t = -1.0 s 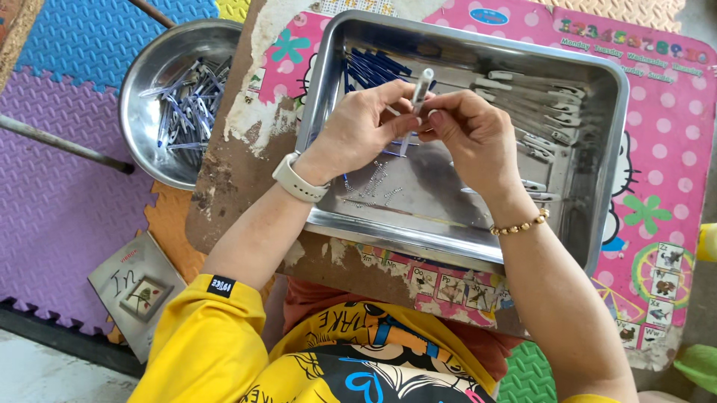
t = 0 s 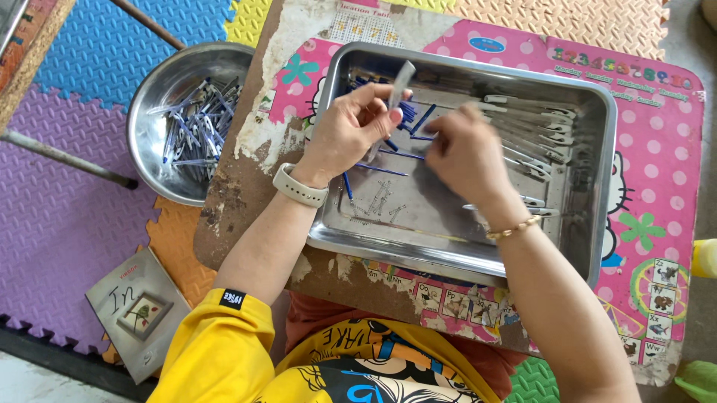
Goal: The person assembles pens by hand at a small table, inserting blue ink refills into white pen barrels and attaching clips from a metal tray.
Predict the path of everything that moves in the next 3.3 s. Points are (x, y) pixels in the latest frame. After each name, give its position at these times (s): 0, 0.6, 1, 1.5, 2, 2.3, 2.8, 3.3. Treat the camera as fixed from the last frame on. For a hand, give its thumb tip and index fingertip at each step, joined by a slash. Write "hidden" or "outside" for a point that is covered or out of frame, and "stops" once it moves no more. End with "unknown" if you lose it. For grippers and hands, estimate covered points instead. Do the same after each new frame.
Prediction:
white pen barrel: (395, 96) (425, 125) (389, 96) (395, 102) (405, 105) (412, 116) (422, 135) (424, 135)
blue ink refill: hidden (510, 98) (444, 149) (390, 191) (432, 155) (432, 158) (511, 114) (490, 122)
left hand: (402, 112)/(408, 95) (417, 147)/(427, 126) (396, 109)/(405, 91) (401, 115)/(409, 98) (409, 126)/(418, 110) (410, 131)/(420, 115) (416, 155)/(426, 136) (415, 155)/(426, 138)
right hand: (435, 148)/(429, 130) (476, 108)/(473, 105) (435, 173)/(414, 172) (385, 205)/(389, 192) (404, 173)/(401, 162) (399, 182)/(403, 174) (473, 107)/(473, 104) (451, 116)/(453, 112)

